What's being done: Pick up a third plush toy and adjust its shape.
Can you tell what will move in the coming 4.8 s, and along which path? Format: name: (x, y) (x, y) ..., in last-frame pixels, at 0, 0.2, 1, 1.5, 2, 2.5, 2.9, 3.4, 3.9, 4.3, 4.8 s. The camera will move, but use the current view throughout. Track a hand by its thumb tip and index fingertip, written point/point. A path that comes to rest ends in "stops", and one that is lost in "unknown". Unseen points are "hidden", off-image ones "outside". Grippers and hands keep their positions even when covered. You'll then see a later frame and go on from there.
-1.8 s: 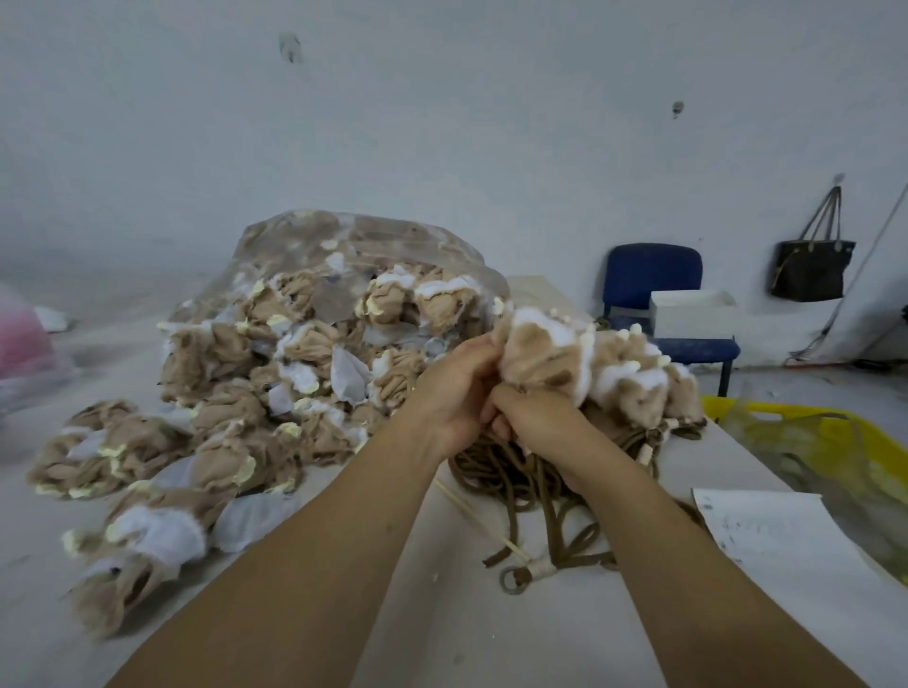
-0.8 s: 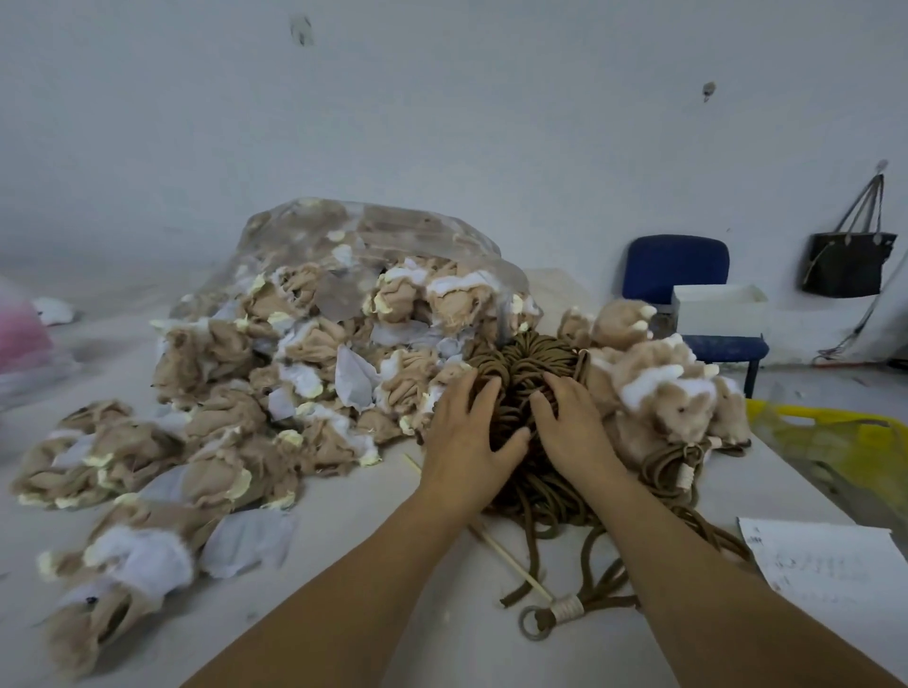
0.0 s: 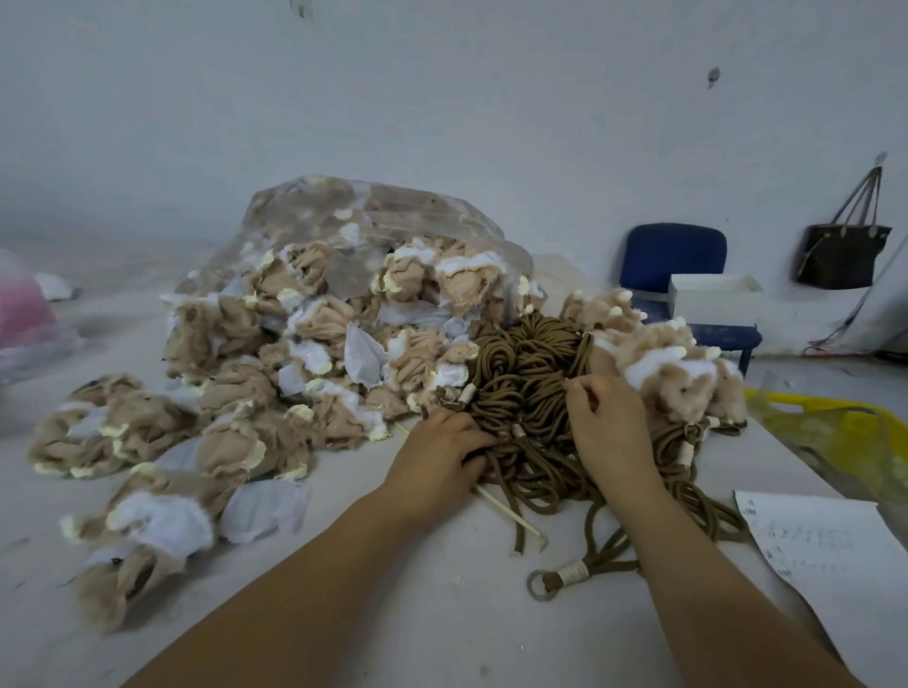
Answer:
bundle of brown cords: (528, 404) (524, 405) (517, 398) (518, 398) (509, 410) (479, 437) (482, 434) (465, 436) (470, 438) (453, 437) (461, 435)
left hand: (480, 452)/(497, 435) (471, 431)/(491, 430) (543, 440)/(502, 359) (531, 434)/(506, 359) (506, 432)/(484, 356) (476, 441)/(449, 372) (486, 444)/(464, 372) (501, 479)/(504, 434) (541, 520)/(551, 494) (522, 498)/(525, 484) (571, 497)/(560, 455)
right hand: (578, 382)/(566, 385) (553, 395)/(566, 377) (543, 342)/(549, 343) (495, 315)/(522, 306) (484, 344)/(502, 350) (447, 357)/(452, 356) (519, 367)/(511, 399) (497, 395)/(501, 386) (545, 403)/(547, 442) (527, 384)/(514, 423) (563, 399)/(534, 424)

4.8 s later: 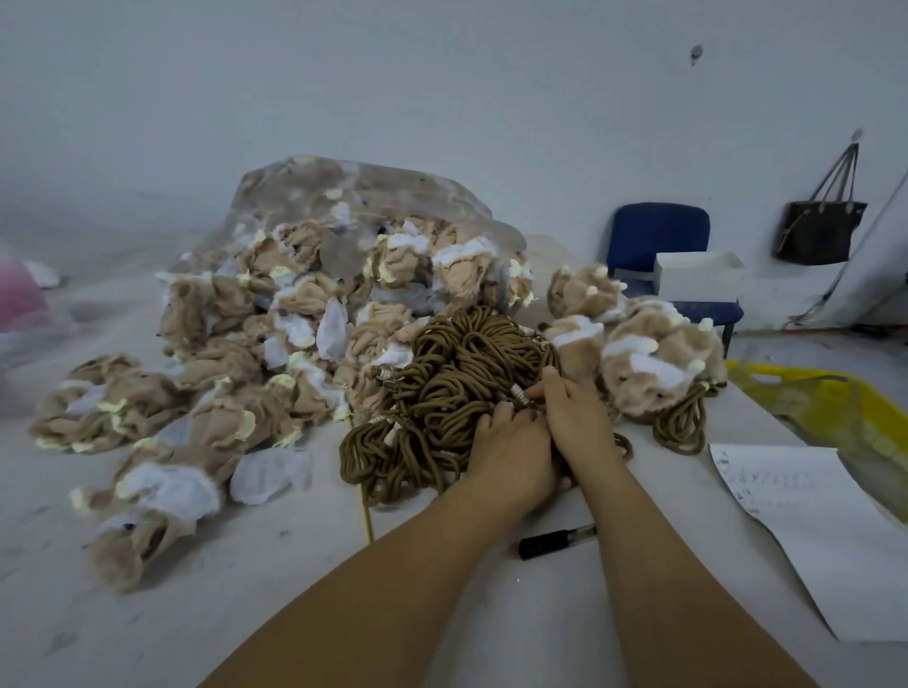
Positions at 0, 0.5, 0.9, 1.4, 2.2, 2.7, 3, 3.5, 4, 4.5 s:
bundle of brown cords: (457, 394) (449, 400) (452, 399) (485, 398) (463, 417) (447, 419) (442, 421) (428, 407) stops
left hand: (560, 453)/(550, 417) (489, 391)/(500, 369) (588, 474)/(570, 428) (461, 336)/(462, 339) (450, 387)/(448, 371) (400, 380)/(425, 389) (401, 388)/(420, 389) (359, 373)/(374, 379) (264, 422)/(276, 414) (265, 412)/(254, 384)
right hand: (551, 364)/(524, 389) (582, 357)/(547, 380) (581, 348)/(540, 369) (576, 354)/(545, 375) (461, 344)/(451, 370) (472, 358)/(474, 399) (456, 371)/(473, 405) (422, 398)/(432, 404) (418, 404)/(428, 402) (429, 413)/(424, 395)

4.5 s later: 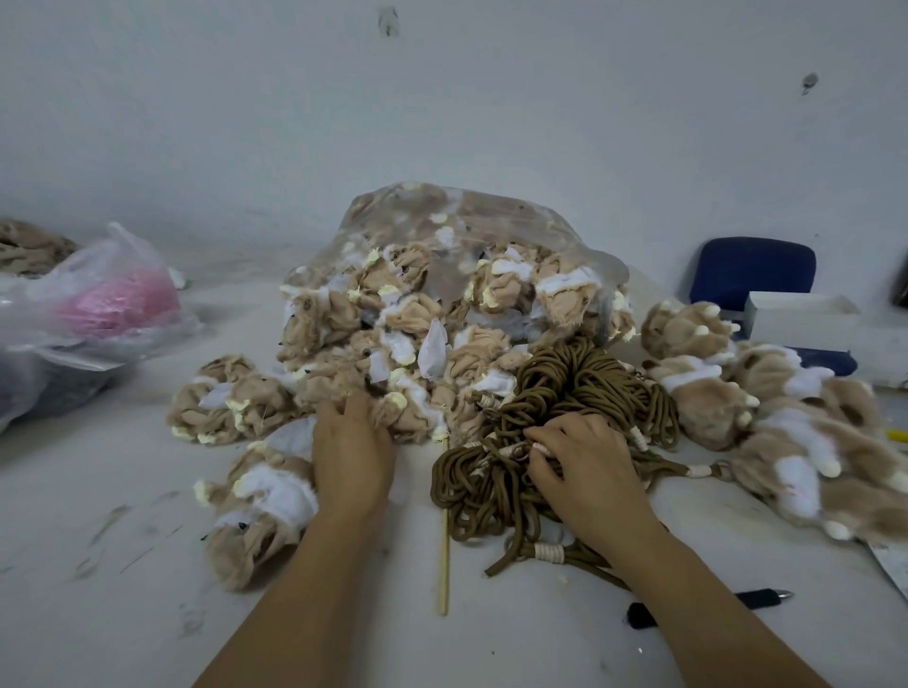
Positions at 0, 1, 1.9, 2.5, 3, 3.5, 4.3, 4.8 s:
bundle of brown cords: (532, 440) (623, 399) stops
tan and white plush toy skin: (340, 418) (519, 405) (529, 409) (527, 407) (528, 409) (530, 414) (545, 425) (535, 437)
left hand: (368, 426)/(359, 398) (540, 426)/(507, 379) (491, 382)/(512, 400) (501, 419)/(498, 420) (557, 441)/(567, 432) (523, 418)/(523, 428) (530, 416)/(549, 409) (513, 387)/(557, 404)
right hand: (533, 447)/(525, 427) (564, 404)/(544, 403) (551, 410)/(535, 413) (538, 409)/(529, 401) (554, 414)/(570, 440) (550, 394)/(548, 416) (581, 391)/(574, 419) (568, 393)/(563, 424)

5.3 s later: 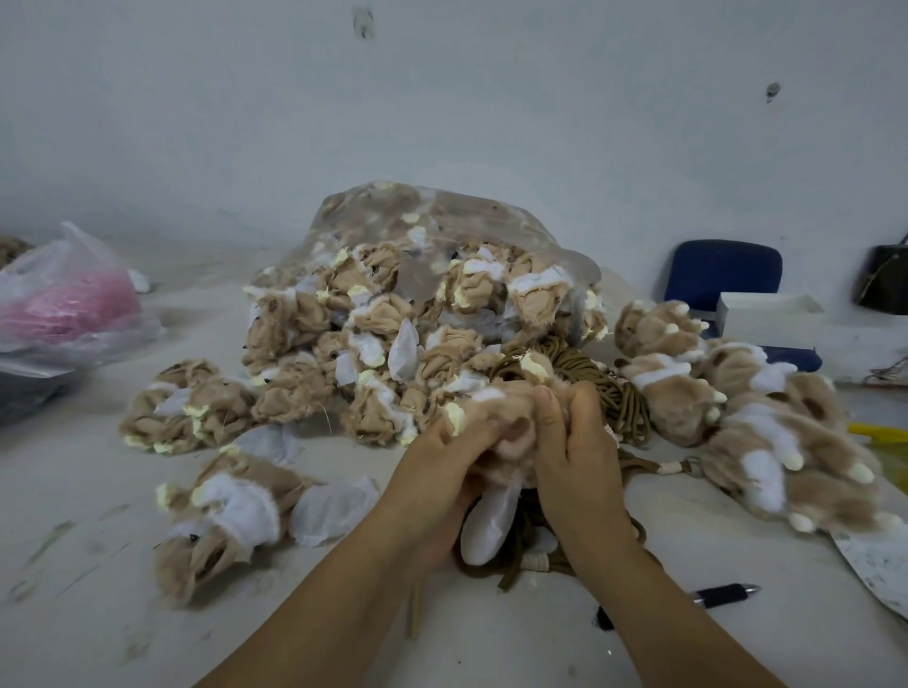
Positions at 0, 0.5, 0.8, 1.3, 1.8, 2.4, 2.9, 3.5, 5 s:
tan and white plush toy skin: (508, 428) (491, 426) (486, 409) (493, 418) (486, 425) (481, 456) (482, 429) (484, 412) (463, 432)
left hand: (514, 421)/(525, 410) (475, 398)/(514, 394) (477, 424)/(498, 408) (529, 450)/(501, 373) (496, 439)/(494, 406) (499, 443)/(495, 436) (470, 432)/(488, 381) (482, 419)/(483, 403) (451, 386)/(473, 406)
right hand: (542, 393)/(551, 423) (519, 400)/(519, 422) (515, 410)/(498, 397) (502, 440)/(518, 427) (494, 421)/(517, 438) (500, 431)/(490, 421) (506, 443)/(507, 466) (494, 417)/(511, 403) (487, 416)/(489, 389)

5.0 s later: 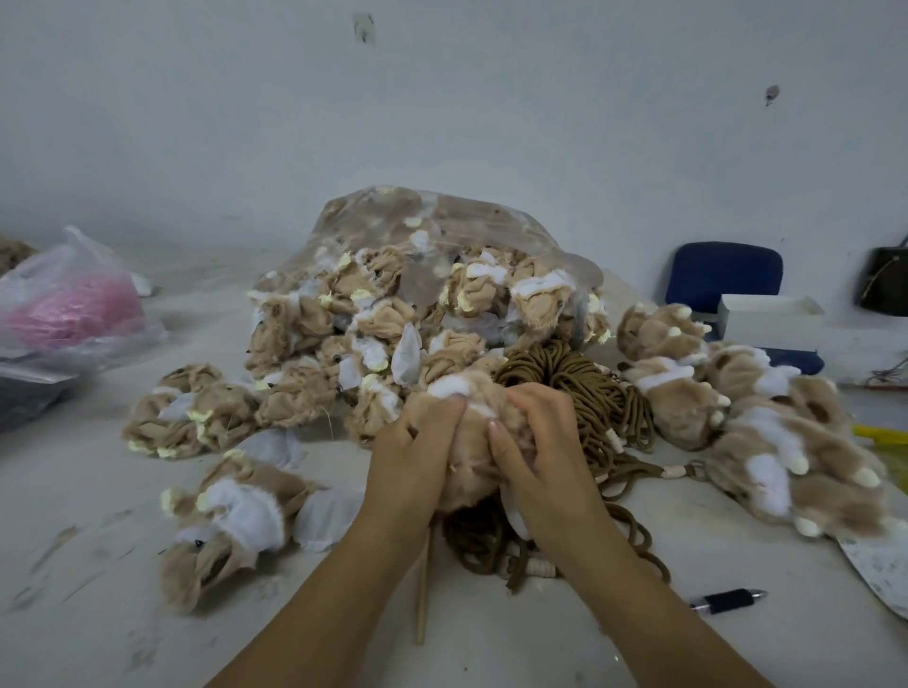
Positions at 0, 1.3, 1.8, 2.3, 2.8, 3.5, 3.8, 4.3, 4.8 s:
tan and white plush toy skin: (468, 437) (522, 440) (513, 462) (488, 469) (489, 475) (535, 455) (545, 479) (528, 505) (528, 508)
left hand: (455, 391)/(477, 411) (456, 385)/(504, 427) (515, 459)/(530, 421) (453, 436)/(469, 459) (449, 428)/(473, 436) (506, 435)/(537, 382) (515, 432)/(537, 444) (524, 436)/(532, 442) (516, 429)/(513, 444)
right hand: (492, 421)/(493, 394) (563, 386)/(554, 391) (528, 410)/(529, 399) (522, 410)/(518, 417) (524, 401)/(502, 416) (541, 384)/(521, 384) (589, 374)/(546, 381) (552, 401)/(514, 395) (547, 382)/(544, 366)

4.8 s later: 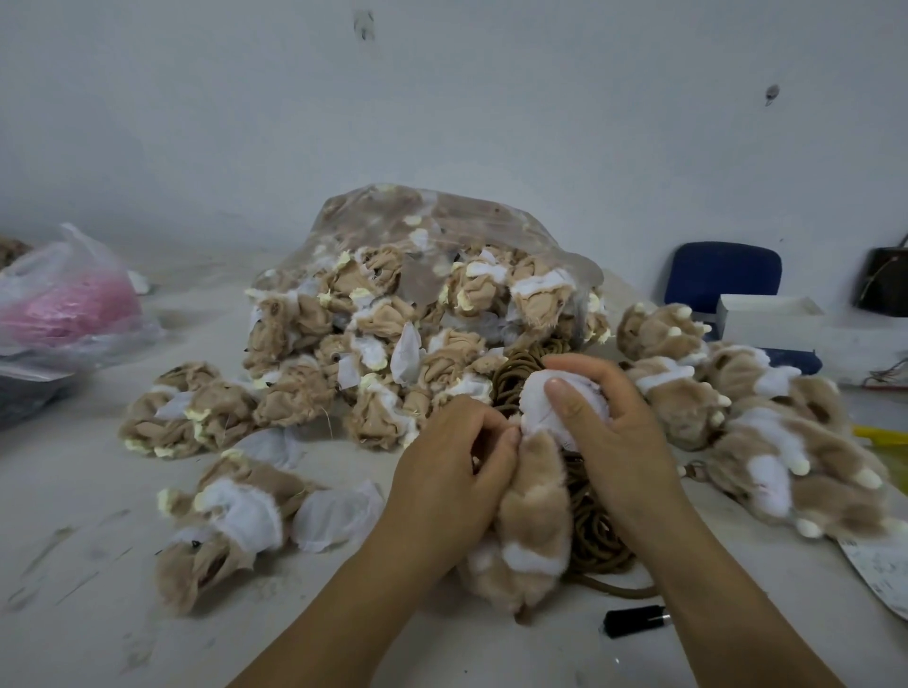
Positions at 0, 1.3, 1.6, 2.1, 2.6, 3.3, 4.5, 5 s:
tan and white plush toy skin: (528, 508) (505, 500) (511, 506) (499, 484) (523, 486) (522, 505) (509, 495) (525, 504)
left hand: (516, 428)/(513, 443) (503, 437)/(502, 439) (514, 449)/(496, 447) (497, 408)/(494, 407) (515, 435)/(514, 435) (511, 449)/(510, 454) (491, 424)/(497, 442) (514, 431)/(509, 452)
right hand: (548, 381)/(545, 365) (513, 423)/(520, 425) (518, 419)/(517, 424) (512, 409)/(495, 390) (520, 435)/(532, 421) (512, 441)/(502, 430) (517, 433)/(503, 410) (506, 441)/(507, 428)

